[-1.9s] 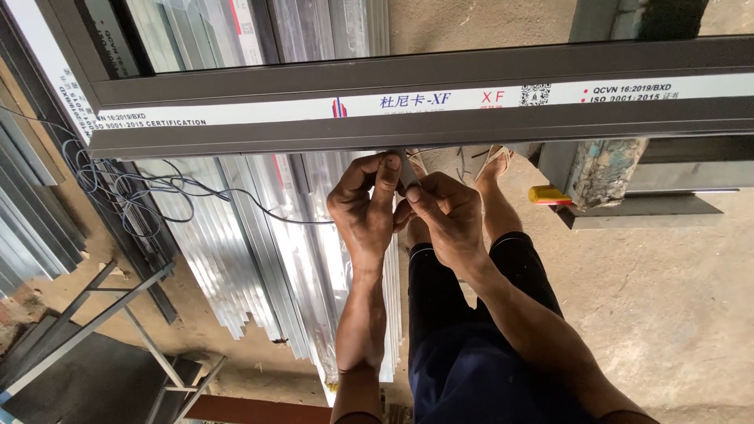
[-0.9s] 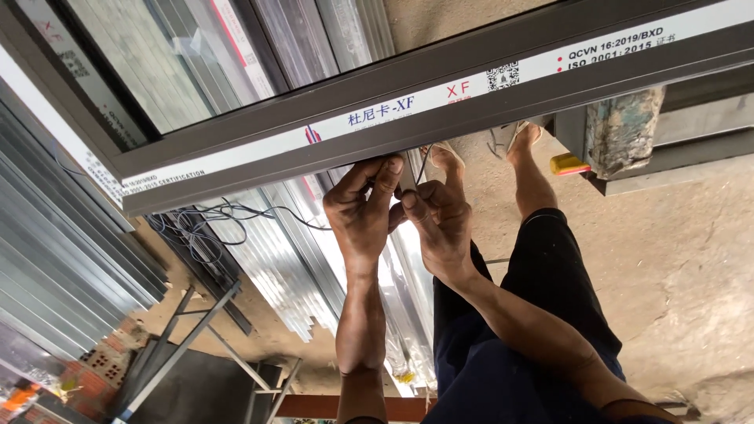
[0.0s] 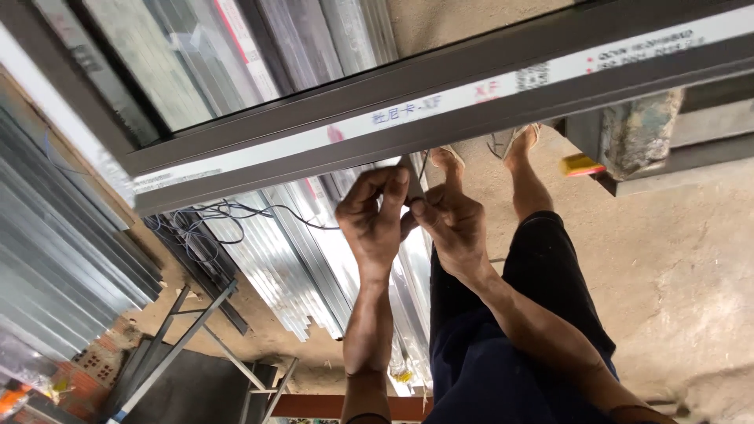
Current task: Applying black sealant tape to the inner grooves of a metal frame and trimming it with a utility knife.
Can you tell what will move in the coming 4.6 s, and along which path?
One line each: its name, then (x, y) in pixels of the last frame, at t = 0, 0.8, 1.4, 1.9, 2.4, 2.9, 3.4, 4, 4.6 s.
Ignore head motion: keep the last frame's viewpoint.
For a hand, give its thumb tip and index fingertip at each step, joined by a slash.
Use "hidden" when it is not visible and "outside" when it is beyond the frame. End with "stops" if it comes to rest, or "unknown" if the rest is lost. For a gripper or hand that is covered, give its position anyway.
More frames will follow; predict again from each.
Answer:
silver utility knife blade: (411, 180) (356, 204) (323, 184) (299, 188) (294, 183) (293, 182) (320, 201) (455, 161) (440, 160)
black rubber seal strip: hidden (207, 187) (207, 187) (207, 187) (207, 187) (207, 187) (207, 187) (271, 173) (349, 155)
left hand: (400, 172)/(404, 173) (293, 174)/(291, 169) (285, 192)/(295, 186) (396, 282)/(388, 278) (355, 294)/(356, 284) (339, 293)/(337, 282) (264, 256)/(264, 240) (383, 151)/(384, 146) (373, 141)/(379, 145)
right hand: (415, 203)/(413, 217) (356, 232)/(353, 221) (328, 209)/(322, 191) (311, 213)/(306, 190) (306, 207)/(301, 188) (301, 204)/(301, 183) (337, 233)/(332, 201) (458, 187)/(466, 154) (446, 185)/(446, 150)

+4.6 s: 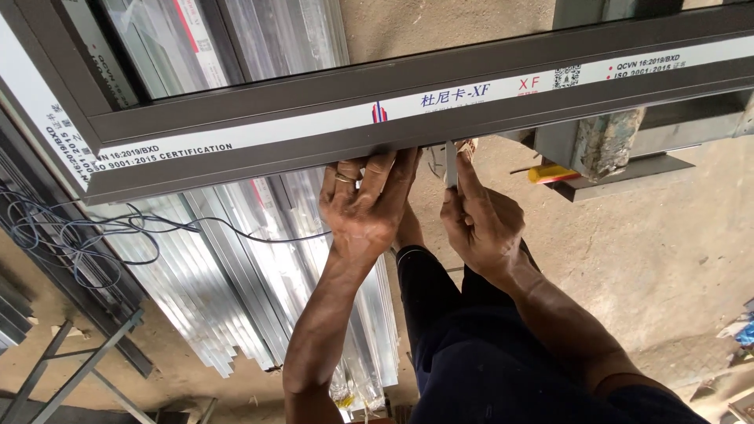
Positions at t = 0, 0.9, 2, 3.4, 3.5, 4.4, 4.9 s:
silver utility knife blade: (451, 166) (428, 189) (365, 213) hidden hidden (591, 273) (614, 289)
black rubber seal strip: (371, 157) (282, 211) (206, 252) (360, 157) (360, 157) (376, 131) (357, 136)
left hand: (412, 140)/(417, 145) (274, 228)/(260, 223) (186, 288)/(190, 276) (326, 279)/(329, 267) (319, 286)/(322, 274) (358, 149)/(356, 141) (354, 166)/(347, 157)
right hand: (454, 191)/(461, 157) (428, 218)/(438, 175) (359, 251)/(373, 233) (300, 214)/(275, 186) (305, 213)/(280, 185) (589, 295)/(606, 268) (617, 308)/(634, 282)

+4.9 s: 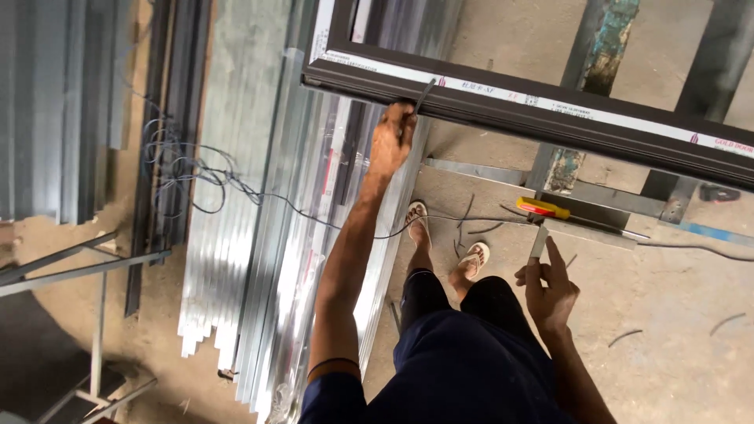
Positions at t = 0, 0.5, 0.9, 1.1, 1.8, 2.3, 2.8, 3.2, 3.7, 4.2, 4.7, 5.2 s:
silver utility knife blade: (538, 243) (525, 240) (391, 123) (375, 102) (372, 102) (369, 126) hidden hidden hidden (515, 274) (595, 419) outside
black rubber seal strip: (422, 99) (377, 107) (314, 52) (312, 45) (312, 45) (424, 59) (437, 72) (434, 77) hidden hidden hidden hidden
left hand: (412, 118)/(411, 111) (382, 113)/(384, 110) (330, 70)/(329, 73) (328, 63)/(327, 65) (335, 66)/(330, 68) (400, 64)/(398, 62) (414, 87)/(410, 76) (410, 84)/(407, 80) (406, 31)/(403, 4) (462, 241)/(469, 237) (584, 345)/(583, 335) outside
right hand: (538, 259)/(551, 239) (520, 256)/(534, 230) (389, 144)/(398, 119) (373, 123)/(383, 101) (369, 121)/(378, 101) (367, 142)/(373, 120) (365, 125)/(369, 136) (363, 130)/(366, 138) (367, 135)/(372, 121) (517, 284)/(527, 270) (588, 422)/(573, 415) outside

